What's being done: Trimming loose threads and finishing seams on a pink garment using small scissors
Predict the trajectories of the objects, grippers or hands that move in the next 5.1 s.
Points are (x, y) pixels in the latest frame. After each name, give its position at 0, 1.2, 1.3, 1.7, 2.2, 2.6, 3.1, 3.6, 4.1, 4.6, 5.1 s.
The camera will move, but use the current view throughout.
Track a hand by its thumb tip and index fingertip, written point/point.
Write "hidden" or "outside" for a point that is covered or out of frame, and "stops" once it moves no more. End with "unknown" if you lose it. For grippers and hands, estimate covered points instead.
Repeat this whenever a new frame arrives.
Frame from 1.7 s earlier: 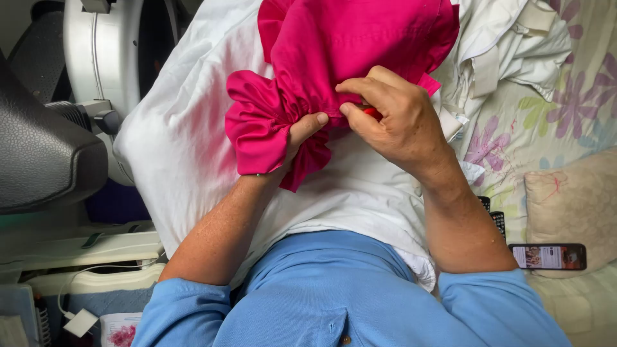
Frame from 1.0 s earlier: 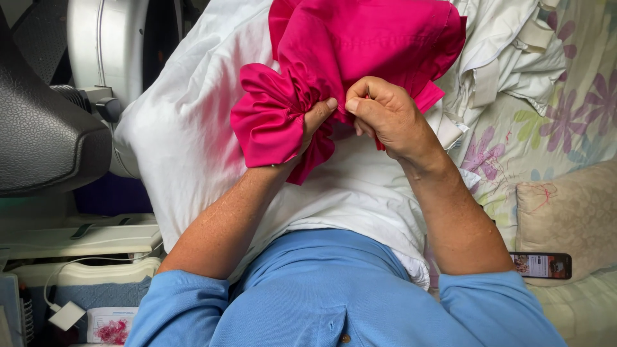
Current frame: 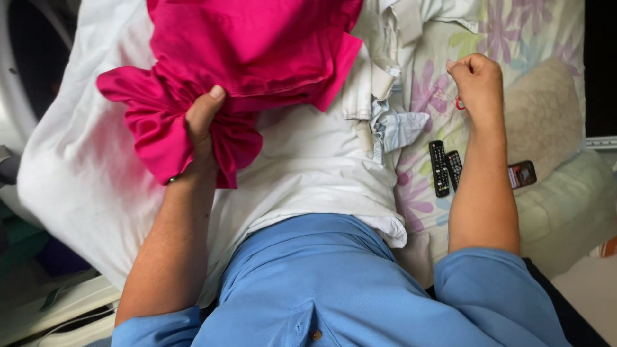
pink garment: (229, 56) (244, 60) (250, 53) (251, 48) (247, 55) (243, 52) (254, 58) (248, 54) (254, 55) (256, 52) (255, 50)
small red thread scissors: (460, 102) (282, 97) (288, 91) (285, 95) (291, 90) (295, 87) (302, 106) (308, 122) (297, 99) (282, 67) (281, 107)
left hand: (220, 88)/(217, 60) (214, 103)/(201, 96) (215, 102)/(202, 95) (234, 103)/(220, 98) (250, 87)/(233, 84) (247, 87)/(228, 81) (249, 90)/(229, 82) (241, 92)/(226, 88) (223, 115)/(215, 113) (218, 118)/(212, 119) (214, 120)/(211, 123)
right hand: (450, 63)/(457, 76) (261, 90)/(266, 95) (266, 87)/(269, 90) (261, 89)/(260, 90) (264, 97)/(264, 103) (270, 85)/(259, 82) (263, 81)/(266, 87) (273, 83)/(269, 86) (406, 92)/(404, 89) (251, 65)/(260, 53) (267, 111)/(260, 70)

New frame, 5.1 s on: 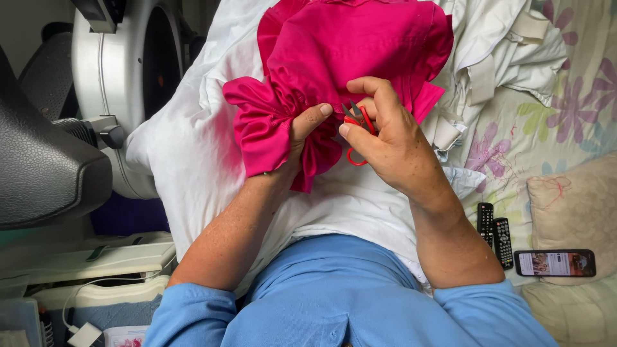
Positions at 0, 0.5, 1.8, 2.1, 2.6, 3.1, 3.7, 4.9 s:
pink garment: (330, 74) (330, 75) (328, 72) (330, 73) (323, 72) (330, 76) (311, 86) (333, 83)
small red thread scissors: (358, 127) (357, 125) (360, 112) (367, 113) hidden hidden (340, 64) (356, 128)
left hand: (277, 128)/(274, 130) (277, 130)/(274, 134) (272, 129)/(274, 139) (286, 118)/(288, 131) (308, 104)/(310, 123) (316, 109)/(309, 80) (316, 114)/(315, 90) (325, 114)/(332, 114)
right hand: (345, 127)/(348, 91) (345, 128)/(346, 90) (344, 104)/(342, 102) (346, 107)/(347, 110) (497, 123)/(492, 126) (375, 104)/(369, 84) (319, 73)/(320, 54) (342, 137)/(349, 130)

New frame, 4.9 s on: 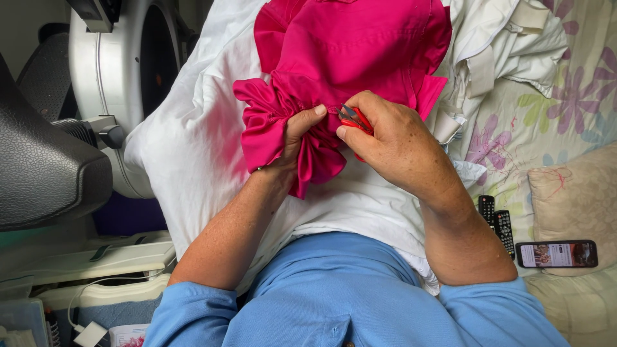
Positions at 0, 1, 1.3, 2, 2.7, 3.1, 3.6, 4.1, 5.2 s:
small red thread scissors: (357, 123) (356, 125) (357, 125) (351, 127) (350, 124) (349, 126) (356, 131) (367, 104) (357, 123)
left hand: (325, 109)/(332, 108) (323, 112)/(322, 104) (323, 112)/(321, 103) (322, 111)/(321, 100) (322, 109)/(321, 97) (323, 109)/(321, 96) stops
right hand: (343, 132)/(350, 125) (342, 131)/(347, 126) (343, 133)/(349, 126) (339, 129)/(347, 125) (340, 126)/(344, 116) (338, 128)/(341, 110) (339, 123)/(351, 99) (347, 102)/(350, 81) (346, 123)/(350, 115)

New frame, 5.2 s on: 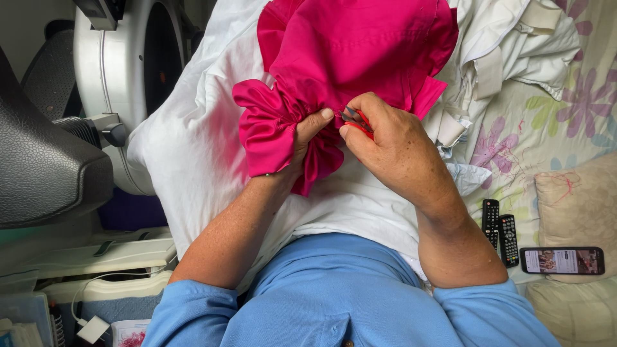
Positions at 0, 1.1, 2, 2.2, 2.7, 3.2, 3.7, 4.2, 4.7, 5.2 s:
small red thread scissors: (358, 124) (369, 117) (373, 109) (378, 112) (378, 120) (361, 123) stops
left hand: (324, 111)/(321, 93) (328, 114)/(325, 91) (325, 97)/(326, 89) (317, 95)/(320, 89) (320, 93)/(323, 86) (332, 109)/(325, 99) (336, 111)/(323, 98) (339, 107)/(320, 93) (339, 105)/(322, 94) (339, 100)/(322, 89)
right hand: (346, 125)/(350, 117) (356, 115)/(361, 101) (361, 107)/(355, 97) (364, 106)/(360, 103) (363, 121)/(366, 96) (352, 127)/(354, 105) (354, 127)/(358, 111) stops

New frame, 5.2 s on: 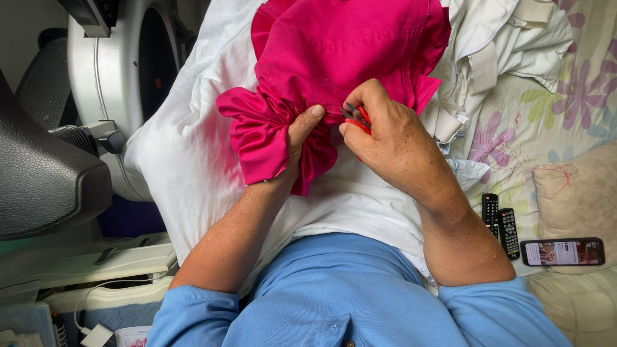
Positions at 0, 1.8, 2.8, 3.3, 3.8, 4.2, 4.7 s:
left hand: (333, 100)/(316, 89) (327, 105)/(309, 82) (320, 107)/(300, 79) (298, 111)/(285, 91) (284, 119)/(272, 103) (283, 119)/(271, 104) (320, 108)/(302, 88)
right hand: (347, 126)/(352, 108) (348, 126)/(346, 78) (345, 127)/(354, 70) (348, 125)/(351, 66) (350, 132)/(356, 105) (353, 131)/(356, 112) (351, 131)/(354, 112)

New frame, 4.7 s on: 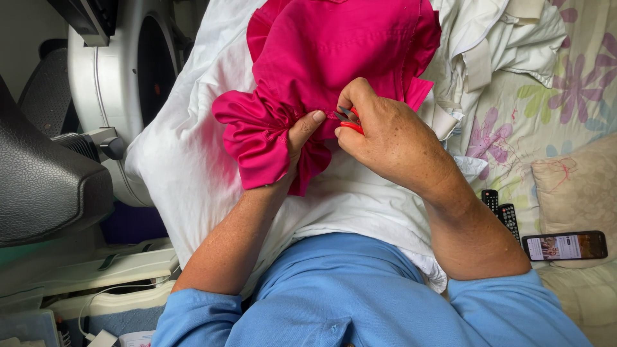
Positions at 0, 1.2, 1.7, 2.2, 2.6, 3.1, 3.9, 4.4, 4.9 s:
pink garment: (322, 77) (321, 78) (321, 78) (319, 78) (320, 78) (316, 78) (312, 76) (310, 79) (316, 79)
small red thread scissors: (351, 121) (349, 123) (349, 121) (349, 124) (349, 121) (369, 110) (360, 112) (351, 121) (347, 120)
left hand: (313, 109)/(295, 89) (324, 113)/(304, 115) (323, 112)/(305, 101) (323, 110)/(305, 103) (322, 111)/(306, 105) (320, 111)/(303, 107) (313, 110)/(296, 111) (314, 110)/(298, 114) (318, 113)/(302, 118)
right hand: (343, 131)/(347, 111) (345, 131)/(347, 110) (344, 129)/(347, 107) (343, 131)/(347, 111) (343, 130)/(347, 107) (356, 114)/(362, 101) (339, 106)/(337, 105) (337, 127)/(342, 99) (334, 127)/(337, 104)

